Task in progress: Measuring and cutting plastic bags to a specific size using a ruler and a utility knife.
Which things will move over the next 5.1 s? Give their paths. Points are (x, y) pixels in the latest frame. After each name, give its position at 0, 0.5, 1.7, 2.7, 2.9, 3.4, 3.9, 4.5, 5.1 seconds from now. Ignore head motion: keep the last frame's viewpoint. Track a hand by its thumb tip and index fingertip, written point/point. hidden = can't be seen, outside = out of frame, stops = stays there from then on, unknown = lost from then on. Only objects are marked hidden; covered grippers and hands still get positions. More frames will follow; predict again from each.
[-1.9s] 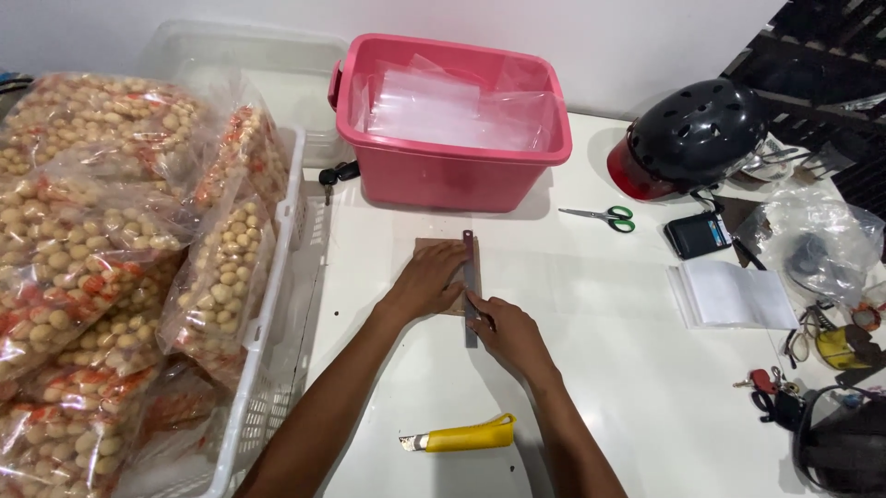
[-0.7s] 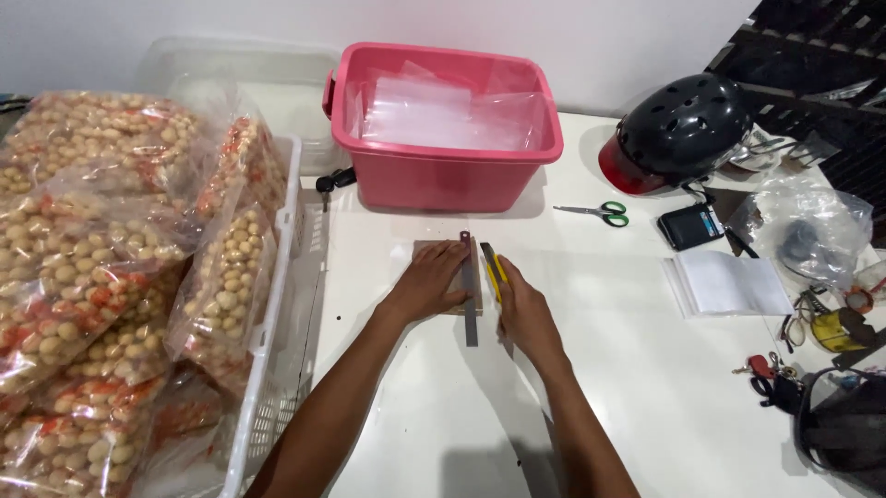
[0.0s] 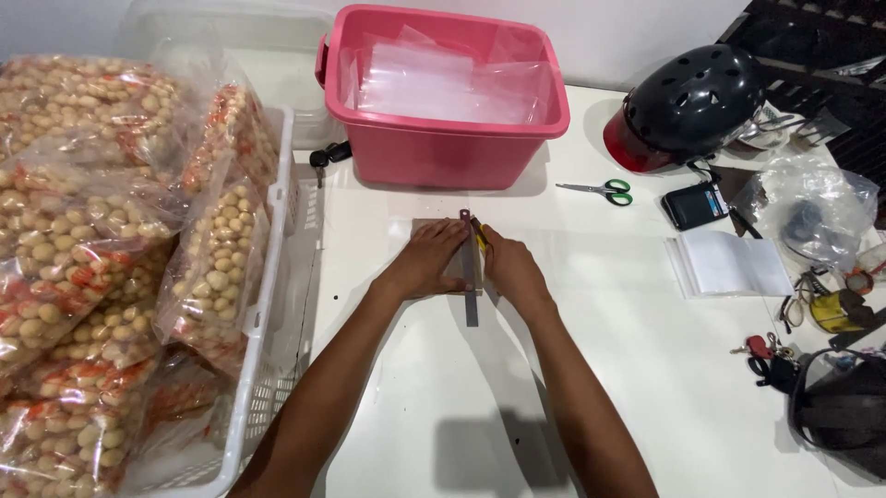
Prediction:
yellow utility knife: (480, 239) (478, 239) (478, 237) (494, 248) (482, 236) (478, 235) (490, 310) (523, 235) (541, 236)
right hand: (487, 247)/(482, 228) (488, 243)/(483, 228) (484, 245)/(483, 225) (502, 258)/(496, 235) (489, 249)/(485, 226) (483, 244)/(481, 224) (503, 313)/(492, 296) (485, 258)/(508, 233) (512, 250)/(532, 233)

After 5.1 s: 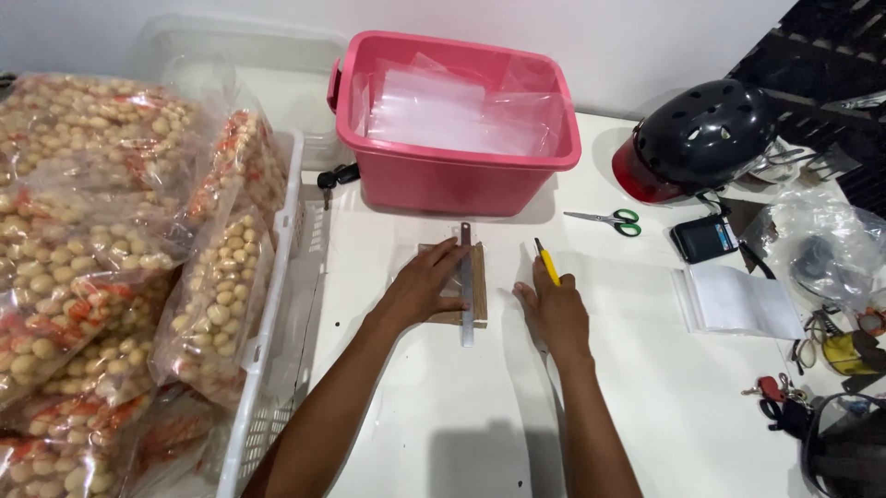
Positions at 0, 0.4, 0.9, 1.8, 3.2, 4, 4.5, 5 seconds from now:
yellow utility knife: (550, 268) (529, 277) (538, 291) stops
short clear plastic bag piece: (438, 279) (427, 276) (432, 284) (456, 275) (460, 273) (459, 276) (458, 264) (461, 273)
left hand: (468, 306)/(467, 247) (432, 262)/(440, 235) (437, 271)/(438, 264) (460, 296)/(456, 242) (430, 263)/(434, 255) (429, 266)/(430, 264) (408, 253)/(423, 249) (429, 265)/(415, 262)
right hand: (520, 283)/(540, 264) (507, 289)/(510, 266) (479, 282)/(479, 267) (455, 284)/(464, 260) (489, 271)/(492, 266) (495, 268)/(491, 266) (495, 268)/(494, 267) (503, 263)/(492, 264)

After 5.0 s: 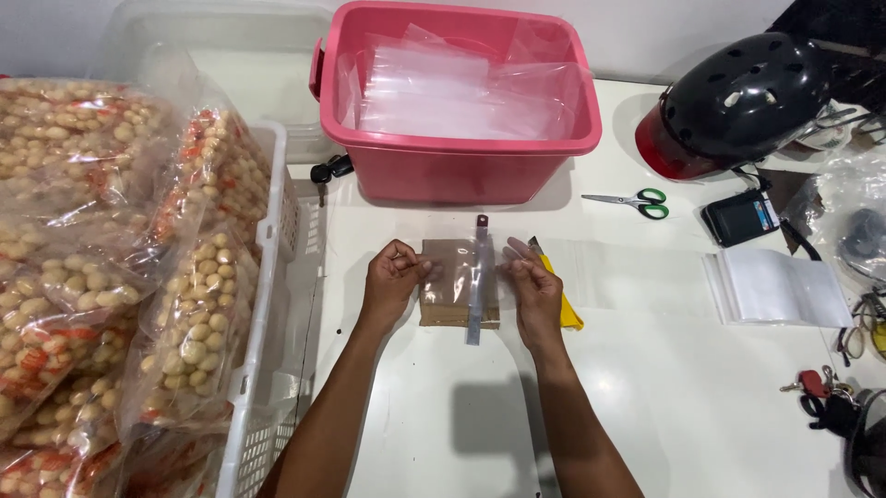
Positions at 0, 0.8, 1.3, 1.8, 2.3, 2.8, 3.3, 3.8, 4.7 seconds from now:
left hand: (433, 265)/(417, 262) (425, 262)/(428, 255) (437, 278)/(430, 252) (446, 290)/(433, 241) (447, 305)/(446, 243) (446, 309)/(445, 242) (409, 258)/(413, 232) (438, 268)/(436, 254) (449, 279)/(446, 264)
right hand: (514, 260)/(501, 260) (514, 265)/(499, 268) (497, 276)/(496, 273) (497, 277)/(488, 281) (494, 275)/(489, 277) (475, 315)/(485, 250) (475, 316)/(488, 249) (522, 266)/(509, 254) (485, 282)/(498, 255)

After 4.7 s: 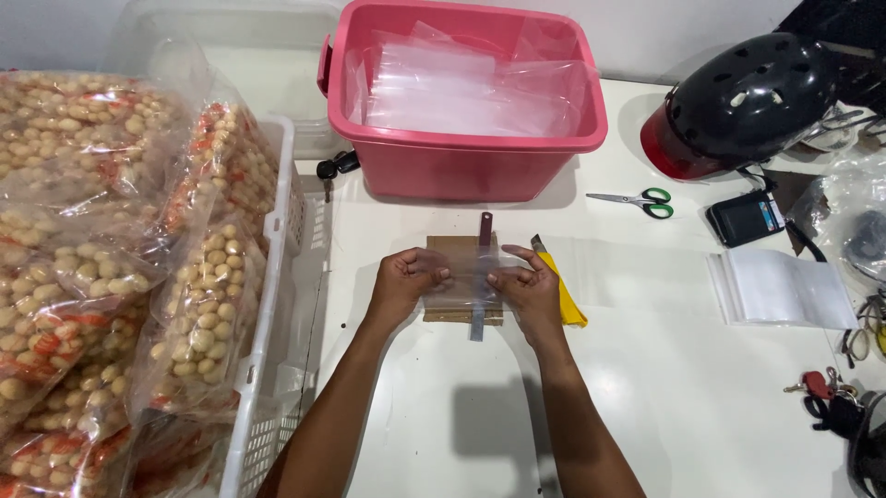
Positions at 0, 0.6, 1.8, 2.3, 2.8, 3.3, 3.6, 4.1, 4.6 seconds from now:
short clear plastic bag piece: (468, 277) (472, 275) (468, 292) (463, 281) (475, 278) (478, 271) (470, 264) (454, 238) (458, 235)
left hand: (454, 275)/(451, 259) (452, 274)/(446, 256) (454, 265)/(463, 260) (441, 245)/(449, 242) (458, 267)/(460, 259) (460, 273)/(465, 260) (457, 266)/(463, 257) (429, 243)/(432, 240) (432, 242)/(433, 239)
right hand: (489, 278)/(502, 252) (494, 273)/(509, 244) (500, 279)/(499, 278) (496, 285)/(502, 265) (505, 280)/(516, 252) (507, 278)/(520, 246) (505, 265)/(541, 220) (430, 296)/(431, 260) (502, 258)/(506, 229)

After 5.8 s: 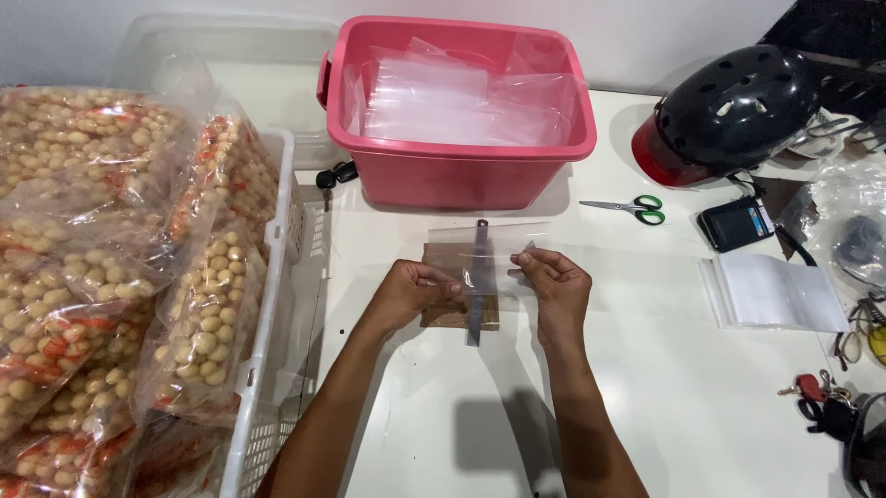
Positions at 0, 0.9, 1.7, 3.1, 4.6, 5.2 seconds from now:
short clear plastic bag piece: (486, 260) (481, 265) (468, 276) (415, 96) hidden hidden
left hand: (469, 293)/(468, 284) (466, 281)/(466, 272) (451, 277)/(448, 264) (422, 254)/(424, 272) (448, 284)/(454, 273) (448, 303)/(451, 273)
right hand: (519, 255)/(525, 250) (544, 246)/(533, 236) (490, 278)/(497, 260) (409, 161)/(402, 94) (504, 404)/(503, 366) (498, 299)/(502, 289)

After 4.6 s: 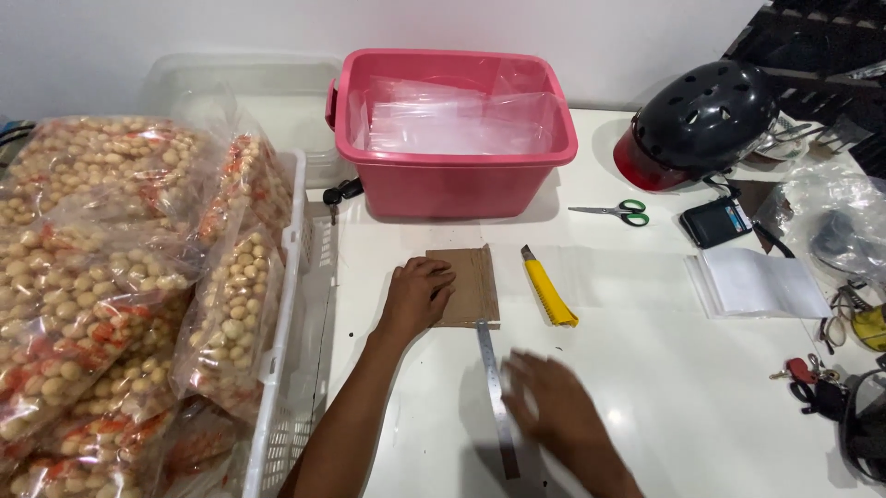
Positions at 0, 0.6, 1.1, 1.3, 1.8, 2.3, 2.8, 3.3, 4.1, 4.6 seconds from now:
yellow utility knife: (548, 289) (548, 289) (548, 289) (548, 289) (539, 278) (704, 274) (698, 280) (676, 273) (727, 287) (610, 311)
long folded strip of clear plastic: (757, 284) (757, 284) (722, 283) (716, 283) (715, 280) (759, 276) (761, 287) (734, 279) (785, 290) (799, 277)
left hand: (450, 288)/(454, 278) (450, 303)/(452, 275) (450, 303)/(445, 258) (438, 298)/(441, 253) (451, 300)/(448, 286) (448, 303)/(443, 283) (434, 305)/(430, 285) (451, 286)/(451, 272) (463, 309)/(471, 287) (462, 309)/(471, 288)
right hand: (508, 395)/(505, 360) (497, 298)/(501, 289) (465, 285)/(455, 284) (440, 297)/(437, 286) (544, 307)/(530, 282) (694, 290)/(686, 277) (691, 306)/(680, 283) (669, 295)/(657, 281) (719, 311)/(705, 291) (613, 343)/(597, 322)

